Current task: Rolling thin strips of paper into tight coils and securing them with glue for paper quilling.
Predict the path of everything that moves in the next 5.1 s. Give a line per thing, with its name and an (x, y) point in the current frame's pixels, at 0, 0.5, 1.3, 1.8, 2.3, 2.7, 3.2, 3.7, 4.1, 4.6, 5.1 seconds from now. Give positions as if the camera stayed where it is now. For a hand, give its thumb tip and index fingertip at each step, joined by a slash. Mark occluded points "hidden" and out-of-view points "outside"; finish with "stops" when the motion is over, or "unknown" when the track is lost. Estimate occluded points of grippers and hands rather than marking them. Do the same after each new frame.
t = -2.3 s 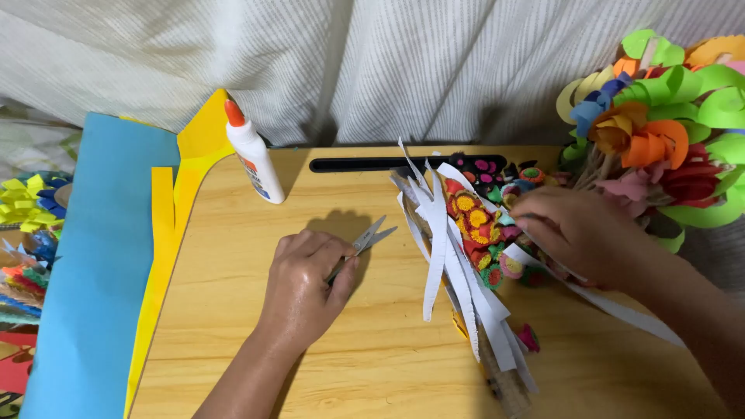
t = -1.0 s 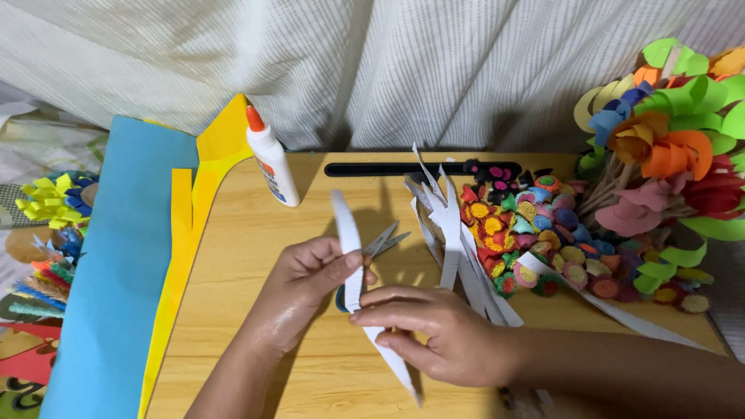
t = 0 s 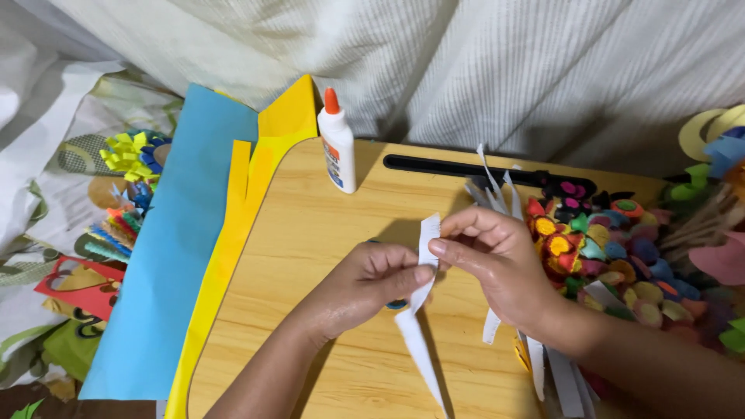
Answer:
fringed white paper strip: (412, 310) (411, 305) (369, 299) (373, 316) (369, 317) (378, 318) (379, 324) stops
left hand: (430, 273)/(424, 289) (426, 251)/(422, 244) (407, 248)/(407, 247) (413, 260)/(415, 256) (412, 263)/(410, 259) (415, 264)/(413, 261) (413, 263)/(413, 261) (409, 265)/(415, 264) (408, 262)/(414, 263) (418, 260)/(412, 269) (422, 260)/(410, 267)
right hand: (435, 244)/(440, 233) (426, 255)/(431, 242) (443, 242)/(435, 232) (434, 258)/(430, 245) (440, 253)/(428, 247) (440, 259)/(431, 251) (433, 261)/(427, 250) (435, 258)/(431, 252) (434, 261)/(428, 254) (431, 268)/(427, 256) (437, 262)/(431, 258)

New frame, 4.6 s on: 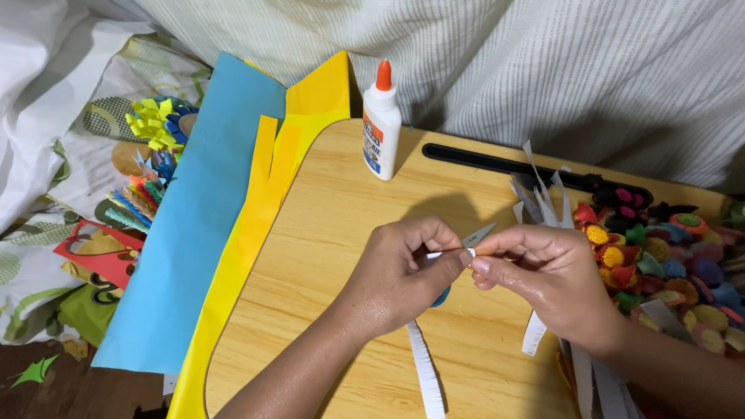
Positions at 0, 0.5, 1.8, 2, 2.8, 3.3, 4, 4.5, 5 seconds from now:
fringed white paper strip: (413, 326) (413, 324) (413, 331) (414, 329) (415, 328) (415, 330) (418, 347) (411, 334) (411, 325)
left hand: (467, 258)/(460, 268) (473, 259)/(459, 266) (468, 262)/(463, 270) (468, 258)/(460, 271) (465, 256)/(460, 267) (469, 260)/(464, 270) (466, 260)/(464, 263) (452, 247)/(450, 257) (460, 256)/(456, 263)
right hand: (477, 269)/(473, 255) (484, 262)/(476, 258) (476, 262)/(472, 261) (476, 266)/(470, 262) (487, 259)/(475, 257) (476, 261)/(475, 259) (477, 259)/(473, 253) (480, 282)/(459, 243) (478, 266)/(466, 253)

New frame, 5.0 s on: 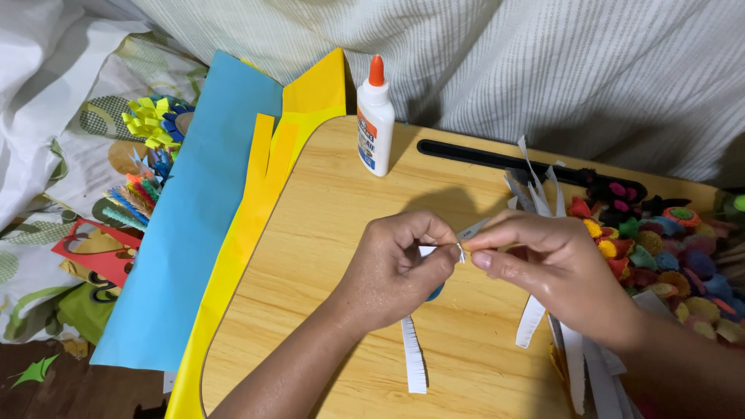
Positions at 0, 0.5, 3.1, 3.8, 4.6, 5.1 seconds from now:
fringed white paper strip: (407, 322) (411, 325) (403, 262) (403, 245) (396, 287) (387, 307)
right hand: (474, 263)/(462, 250) (471, 255)/(472, 256) (456, 241)/(462, 211) (448, 246)/(457, 223) (469, 223)/(470, 209) (474, 231)/(459, 212)

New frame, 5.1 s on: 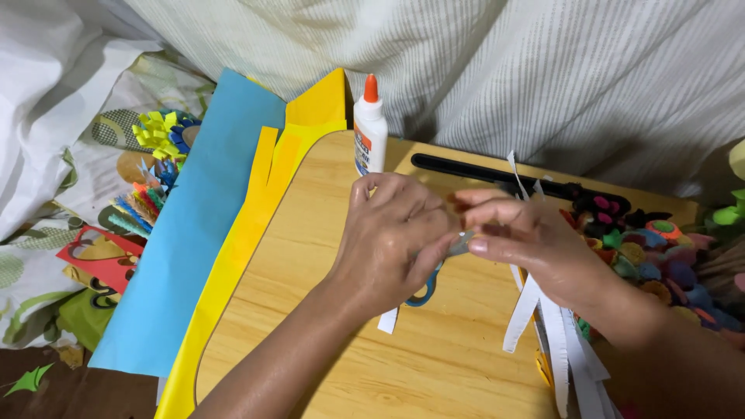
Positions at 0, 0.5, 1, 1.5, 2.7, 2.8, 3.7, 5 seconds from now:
fringed white paper strip: (389, 317) (385, 324) (457, 229) (454, 246) (445, 250) (445, 250) (433, 245) (432, 242)
left hand: (450, 233)/(448, 237) (453, 230)/(466, 234) (438, 219)/(426, 235) (460, 256)/(456, 240) (455, 258)/(451, 253) (454, 255)/(453, 255) (456, 246)/(444, 247) (452, 245)/(438, 246)
right hand: (472, 246)/(458, 227) (465, 252)/(451, 240) (465, 242)/(476, 219) (464, 254)/(470, 232) (458, 257)/(465, 237) (456, 258)/(462, 238) (465, 263)/(465, 226) (467, 253)/(470, 219)

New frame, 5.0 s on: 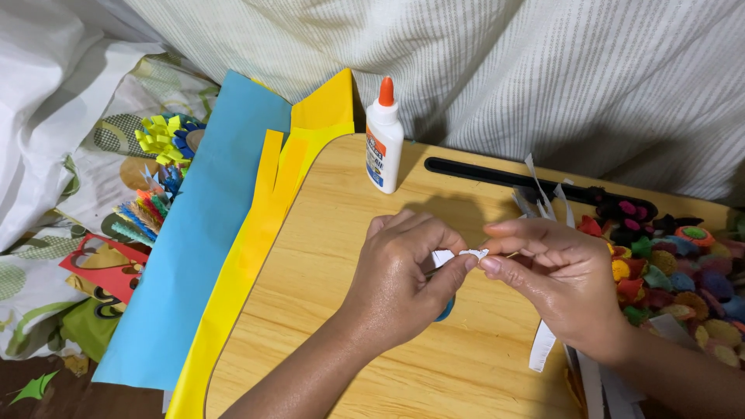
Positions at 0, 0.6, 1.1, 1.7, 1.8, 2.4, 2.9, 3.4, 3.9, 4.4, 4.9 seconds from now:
fringed white paper strip: (451, 256) (450, 257) (448, 254) (452, 258) (451, 258) (447, 255) (446, 254) (445, 260) (425, 303) (448, 281) (463, 266)
left hand: (474, 261)/(459, 262) (476, 262)/(454, 260) (476, 257)/(452, 258) (468, 260)/(449, 262) (470, 260)/(450, 261) (470, 255)/(445, 251) (471, 254)/(457, 249) (475, 262)/(461, 259) (475, 283)/(463, 272) (471, 279)/(460, 273) (475, 272)/(462, 272)
right hand: (487, 267)/(490, 231) (492, 269)/(493, 218) (490, 265)/(484, 248) (487, 265)/(478, 249) (485, 266)/(478, 253) (497, 282)/(470, 242) (498, 285)/(473, 225) (502, 287)/(463, 254) (464, 287)/(464, 256) (478, 276)/(475, 252) (479, 281)/(477, 252)

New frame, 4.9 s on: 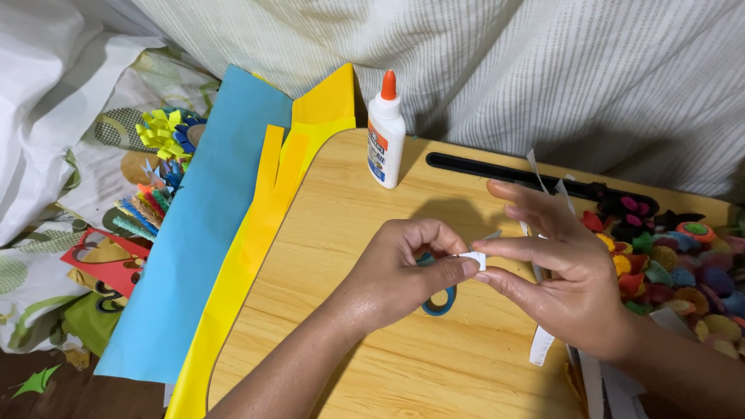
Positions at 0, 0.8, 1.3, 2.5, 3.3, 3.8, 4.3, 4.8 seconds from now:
fringed white paper strip: (466, 260) (468, 259) (470, 254) (449, 247) (409, 226) (434, 261) (451, 262) (450, 263)
left hand: (478, 266)/(465, 266) (484, 267)/(475, 271) (481, 264)/(482, 265) (447, 261)/(440, 232) (369, 226)/(373, 230) (443, 247)/(433, 217) (468, 268)/(458, 269) (473, 272)/(462, 272)
right hand: (482, 275)/(480, 246) (484, 282)/(483, 252) (478, 283)/(485, 238) (486, 260)/(490, 236) (484, 244)/(494, 225) (474, 267)/(475, 239) (475, 274)/(472, 251) (475, 288)/(474, 259)

